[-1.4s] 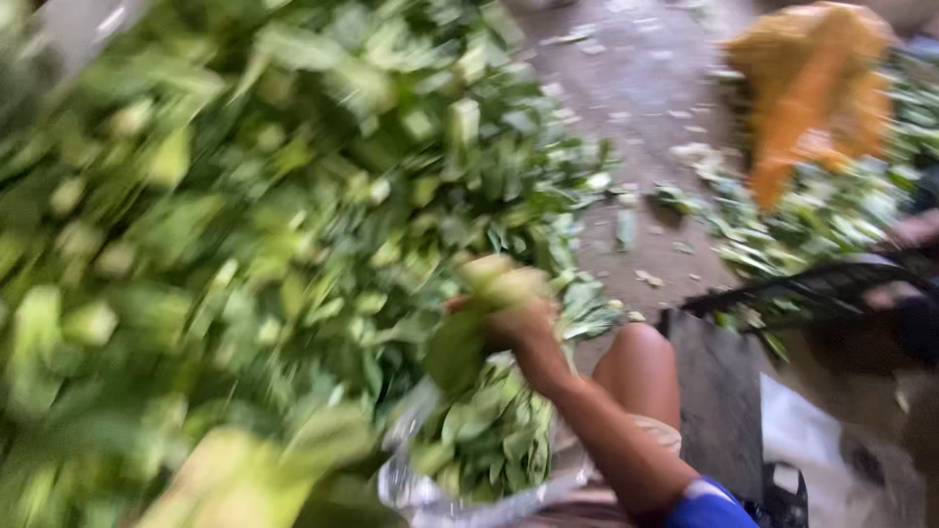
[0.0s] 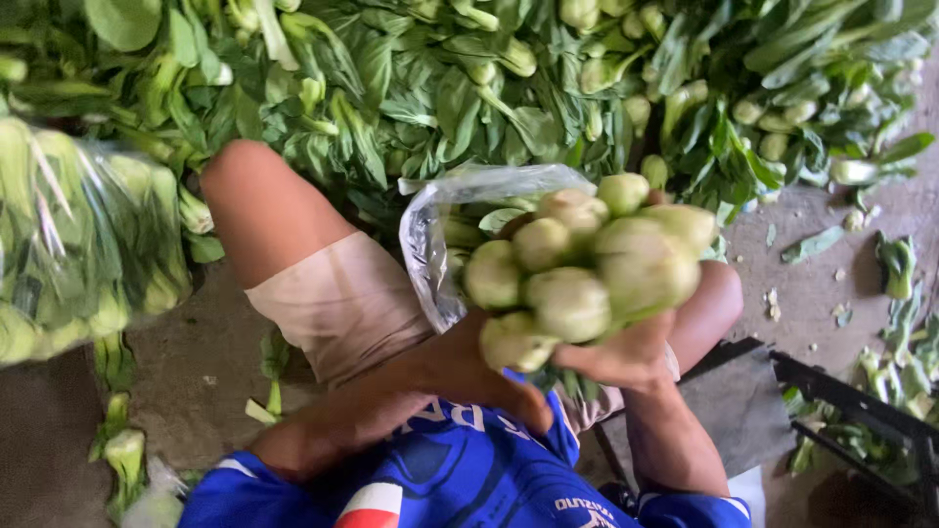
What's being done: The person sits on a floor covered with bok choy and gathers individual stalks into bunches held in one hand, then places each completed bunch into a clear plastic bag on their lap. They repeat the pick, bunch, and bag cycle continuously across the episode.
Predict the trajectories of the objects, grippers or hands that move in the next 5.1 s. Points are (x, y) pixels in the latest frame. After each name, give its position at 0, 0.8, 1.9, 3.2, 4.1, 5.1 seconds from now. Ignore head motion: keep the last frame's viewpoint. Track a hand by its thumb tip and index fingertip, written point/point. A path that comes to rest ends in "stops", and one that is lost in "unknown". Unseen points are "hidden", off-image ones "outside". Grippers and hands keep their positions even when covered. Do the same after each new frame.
clear plastic bag: (477, 235) (512, 236) (500, 235) (499, 243) (499, 256) (505, 250)
large bok choy bunch: (580, 276) (472, 267) (494, 240) (495, 261) (515, 251) (540, 261)
left hand: (533, 421)/(558, 288) (436, 226)/(427, 221) (441, 275)/(415, 233) (463, 219)/(444, 186) (435, 205)/(453, 189) (515, 286)/(510, 194)
right hand: (578, 325)/(588, 242) (490, 326)/(470, 209) (474, 306)/(461, 284) (493, 206)/(492, 171) (469, 278)/(444, 244) (826, 349)/(847, 361)

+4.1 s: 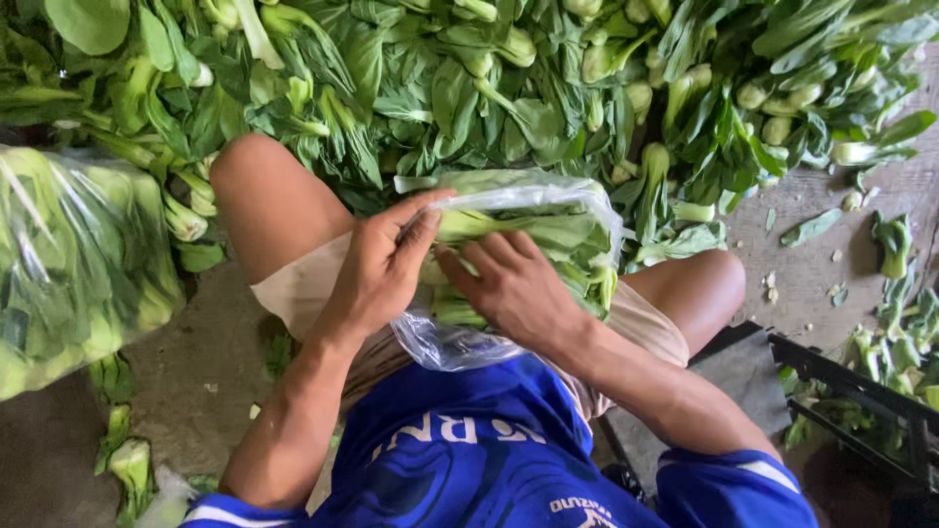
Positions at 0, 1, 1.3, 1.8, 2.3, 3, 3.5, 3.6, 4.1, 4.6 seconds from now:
clear plastic bag: (506, 267) (509, 252) (522, 254) (514, 270) (552, 270) (529, 250) (523, 240) stops
large bok choy bunch: (521, 257) (545, 263) (519, 275) (519, 275) (561, 269) (543, 256) (526, 249) stops
long leafy bok choy stalk: hidden (783, 321) (555, 261) (507, 233) hidden hidden hidden hidden hidden hidden
small bok choy bunch: hidden hidden hidden hidden hidden hidden outside outside (361, 88) (287, 75)
single bok choy stalk: hidden hidden hidden hidden hidden hidden hidden hidden outside (372, 16)
left hand: (436, 214)/(453, 193) (518, 286)/(511, 192) (477, 211)/(459, 156) (478, 193)/(477, 175) (525, 314)/(547, 211) (511, 242)/(526, 194) (488, 264)/(500, 187) (443, 170)/(424, 83) (405, 76)/(379, 51) (386, 113)/(285, 40)
right hand: (472, 282)/(444, 248) (847, 356)/(866, 365) (567, 276)/(596, 257) (509, 224)/(499, 213) (672, 278)/(700, 289) (578, 203)/(595, 207) outside outside outside (390, 57)/outside

